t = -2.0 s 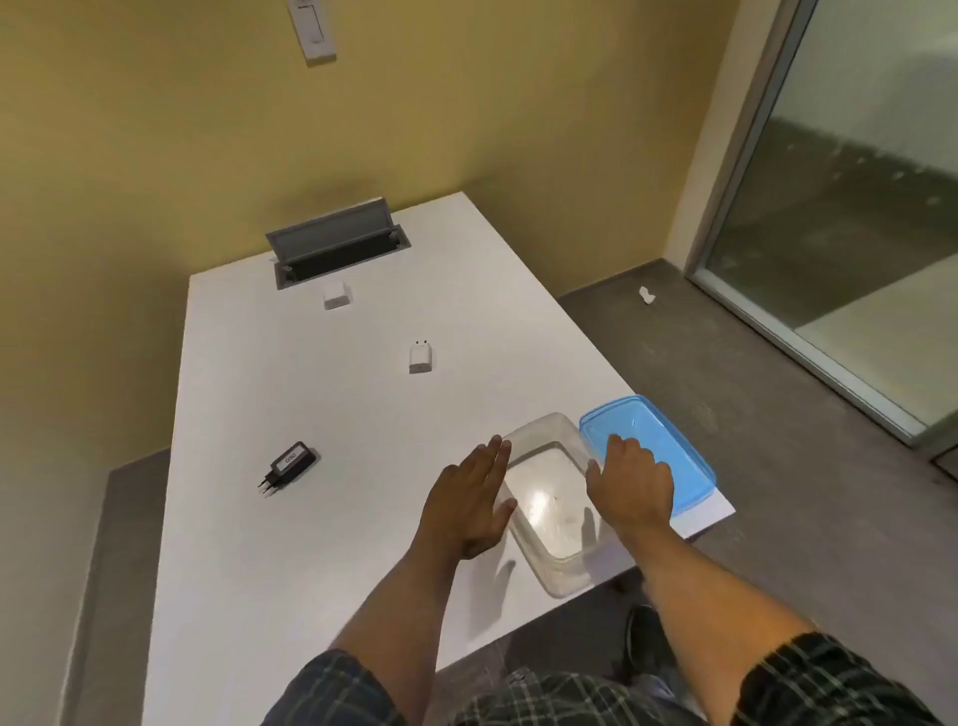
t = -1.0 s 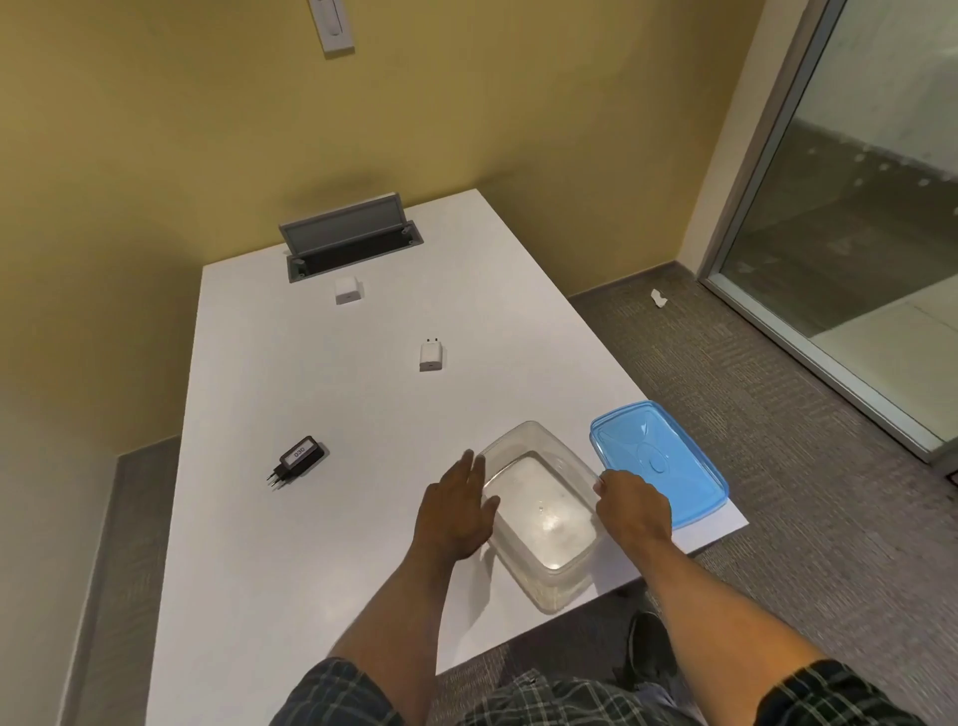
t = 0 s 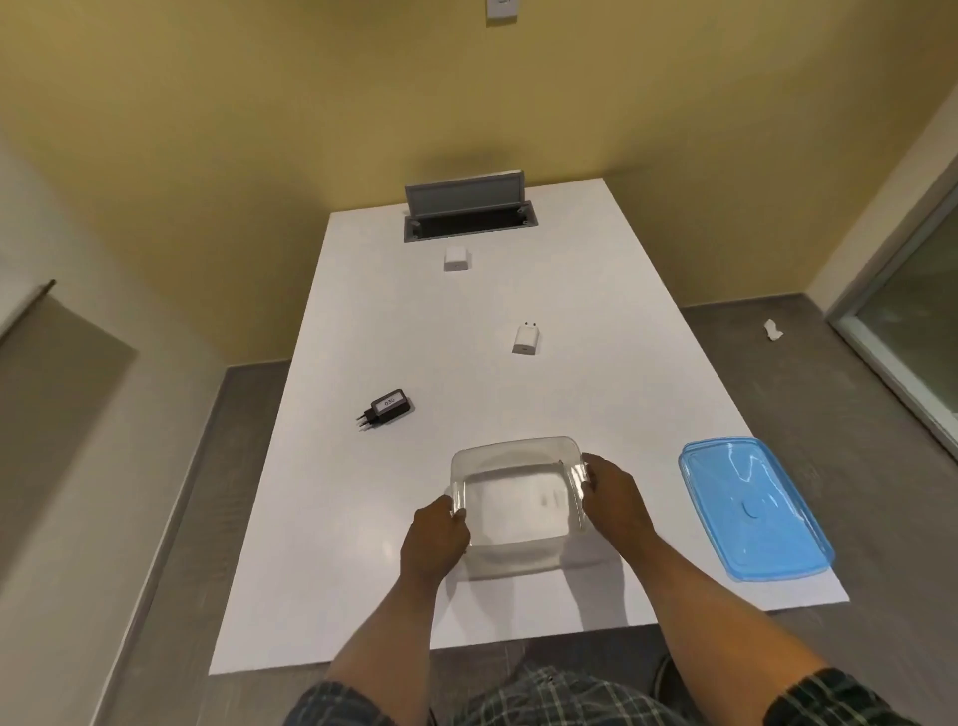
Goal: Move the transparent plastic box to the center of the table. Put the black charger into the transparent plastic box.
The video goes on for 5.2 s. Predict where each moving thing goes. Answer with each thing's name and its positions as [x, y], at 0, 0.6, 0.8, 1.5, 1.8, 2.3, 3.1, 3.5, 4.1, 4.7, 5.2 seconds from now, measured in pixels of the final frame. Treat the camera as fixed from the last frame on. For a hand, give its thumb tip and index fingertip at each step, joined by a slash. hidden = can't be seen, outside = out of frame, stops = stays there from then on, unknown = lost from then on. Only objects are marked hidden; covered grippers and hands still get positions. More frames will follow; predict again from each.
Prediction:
black charger: [386, 407] [386, 407] [386, 407] [386, 407] [395, 399] [399, 409] [451, 422] [510, 475] [517, 522] hidden hidden
left hand: [456, 512]/[455, 524] [457, 507]/[454, 520] [458, 495]/[450, 502] [408, 424]/[394, 392] [401, 418]/[388, 397] [398, 424]/[386, 415] [467, 410]/[469, 431] [504, 495]/[508, 472] [499, 507]/[508, 510] [485, 515]/[486, 512] [499, 506]/[489, 506]
right hand: [599, 491]/[579, 477] [590, 484]/[584, 464] [578, 473]/[583, 453] [565, 454]/[552, 442] [564, 453]/[555, 439] [562, 455]/[562, 444] [558, 461]/[570, 446] [581, 485]/[585, 454] [591, 484]/[584, 452] [602, 492]/[586, 454] [605, 497]/[590, 455]

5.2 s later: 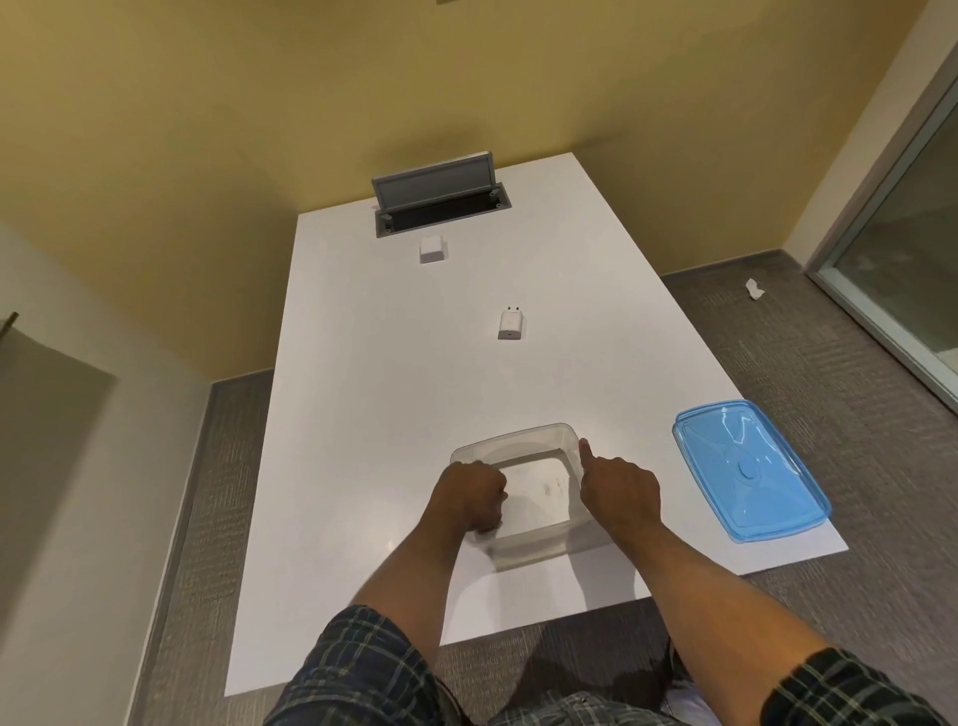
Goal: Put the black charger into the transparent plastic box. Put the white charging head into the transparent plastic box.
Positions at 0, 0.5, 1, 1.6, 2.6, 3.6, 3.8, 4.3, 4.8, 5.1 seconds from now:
white charging head: [510, 323] [510, 323] [510, 323] [510, 323] [506, 328] [505, 398] [503, 401] [500, 477] [504, 482] [501, 485]
left hand: [498, 495]/[488, 497] [446, 424]/[442, 410] [441, 406]/[427, 382] [469, 419]/[437, 392] [473, 419]/[437, 390] [440, 470]/[414, 443] [444, 485]/[418, 459] [458, 534]/[425, 484] [445, 526]/[420, 486] [438, 524]/[419, 488]
right hand: [603, 475]/[584, 434] [559, 440]/[569, 418] [520, 385]/[535, 359] [502, 350]/[506, 328] [506, 341]/[496, 329] [506, 381]/[492, 384] [500, 401]/[492, 400] [497, 479]/[494, 465] [503, 480]/[507, 466] [498, 482]/[506, 468]

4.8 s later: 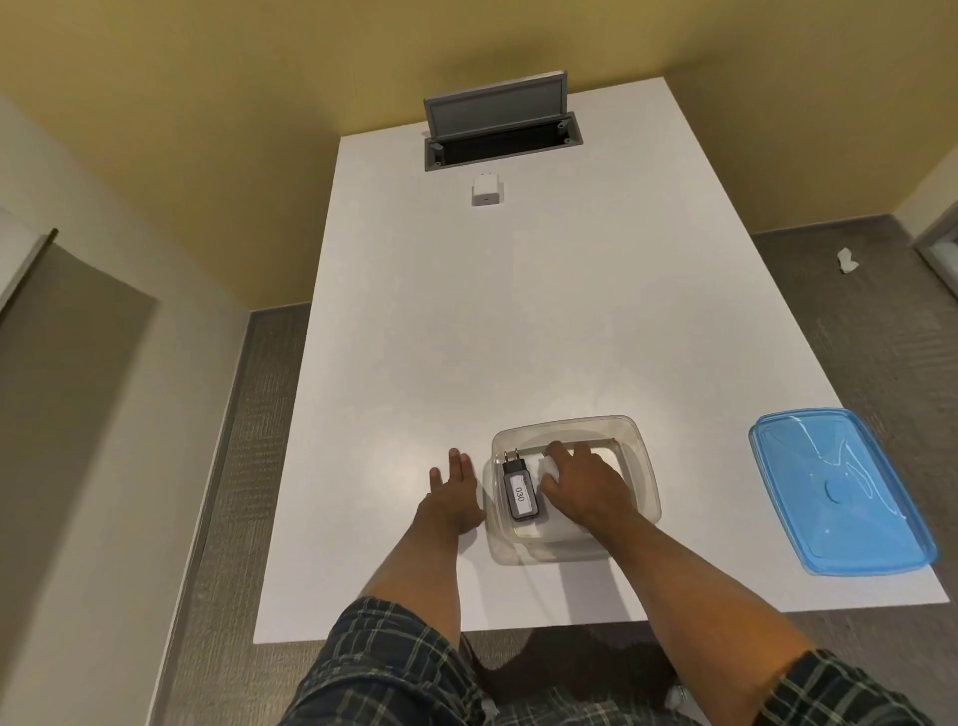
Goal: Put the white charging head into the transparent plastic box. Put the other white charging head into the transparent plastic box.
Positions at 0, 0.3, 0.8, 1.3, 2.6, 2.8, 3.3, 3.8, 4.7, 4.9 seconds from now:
white charging head: [548, 470] [545, 473] [548, 478] [547, 483] stops
left hand: [480, 507]/[455, 460] [472, 504]/[455, 462] [475, 504]/[458, 462] [478, 502]/[463, 461] [465, 440]/[466, 413] [464, 400]/[462, 375] [473, 353]/[460, 330] [478, 320]/[456, 298] [480, 302]/[457, 281] [481, 292]/[459, 271]
right hand: [549, 471]/[553, 454] [543, 471]/[552, 455] [561, 473]/[565, 461] [564, 492]/[563, 470] [551, 403]/[547, 407] [546, 352]/[545, 357] [508, 297]/[512, 276] [493, 271]/[511, 252] [468, 249]/[474, 172] [467, 248]/[465, 175]

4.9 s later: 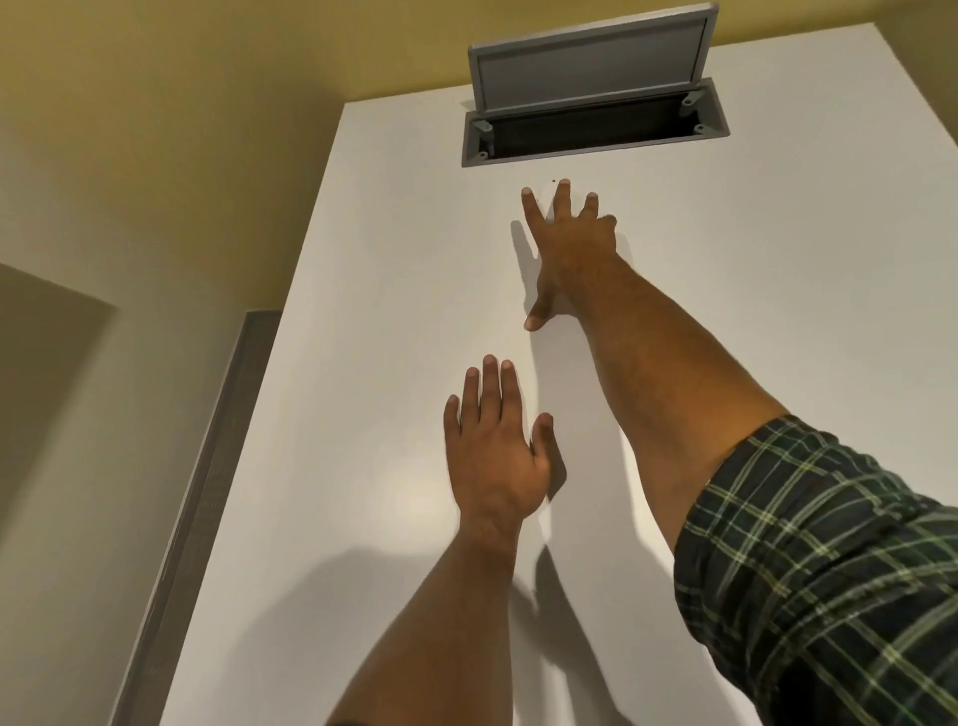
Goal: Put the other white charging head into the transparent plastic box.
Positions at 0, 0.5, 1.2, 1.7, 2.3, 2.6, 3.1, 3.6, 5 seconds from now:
white charging head: [554, 205] [554, 205] [555, 208] [594, 282] [658, 402] [692, 535] outside outside outside
left hand: [541, 413]/[503, 364] [544, 388]/[507, 341] [545, 379]/[506, 334] [540, 379]/[507, 338] [533, 435]/[505, 389] [513, 610]/[485, 546] outside outside outside
right hand: [521, 319]/[530, 189] [523, 308]/[533, 195] [525, 306]/[541, 221] [518, 325]/[553, 270] [652, 449]/[640, 428] [673, 625]/[659, 593] outside outside outside

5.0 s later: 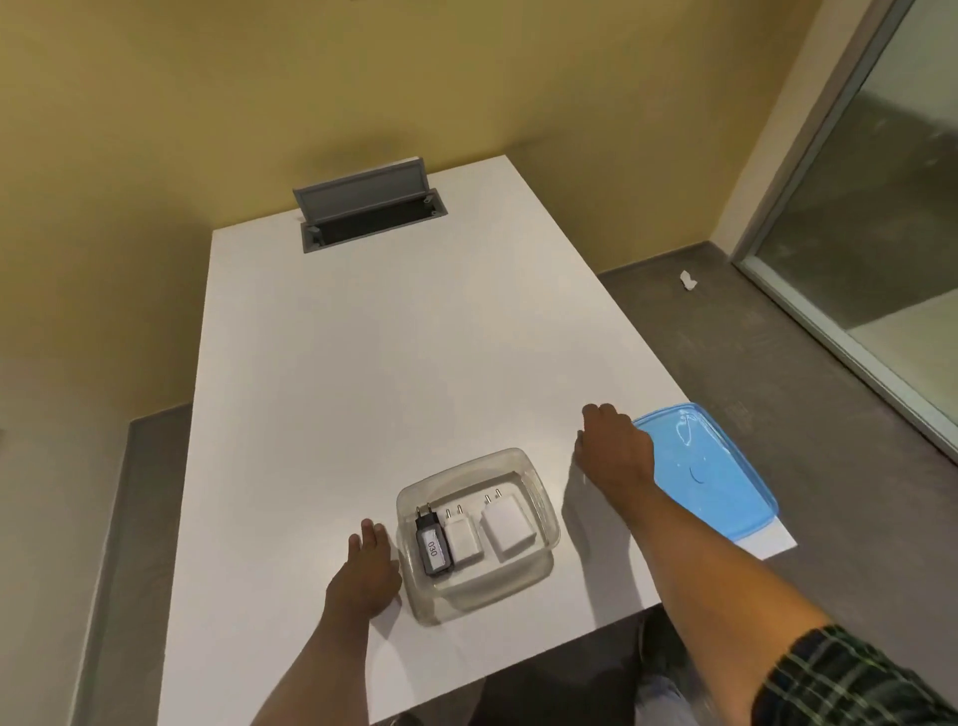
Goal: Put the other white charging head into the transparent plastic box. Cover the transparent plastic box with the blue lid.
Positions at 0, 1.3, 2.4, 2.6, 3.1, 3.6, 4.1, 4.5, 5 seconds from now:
blue plastic lid: [704, 472] [623, 429] [471, 478] [460, 497] [480, 505] stops
left hand: [382, 543]/[363, 528] [405, 472]/[408, 467] [401, 476]/[412, 473] [396, 487]/[393, 494] [421, 503]/[403, 480] [436, 529]/[405, 495] [429, 522]/[404, 470] [440, 587]/[404, 475] [439, 590]/[401, 480]
right hand: [596, 442]/[596, 433] [609, 445]/[610, 446] [522, 437]/[529, 443] [515, 472]/[535, 484] [538, 493]/[561, 508] [542, 498]/[560, 502] [546, 494]/[511, 461] [539, 537]/[510, 452] [548, 549]/[507, 449]

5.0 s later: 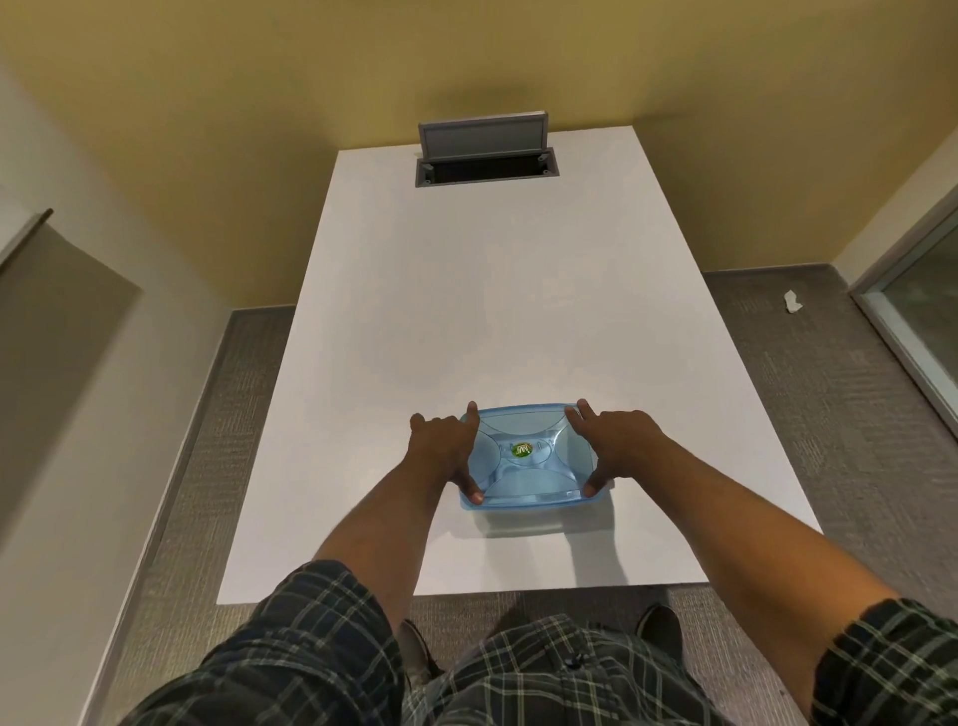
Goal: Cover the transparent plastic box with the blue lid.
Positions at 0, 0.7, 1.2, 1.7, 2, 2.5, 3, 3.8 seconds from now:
right hand: [590, 498]/[573, 401] [593, 502]/[574, 398] [587, 506]/[577, 408] [594, 514]/[592, 450] [586, 507]/[615, 504] [587, 499]/[609, 517] [587, 500]/[610, 479] [589, 499]/[583, 391]

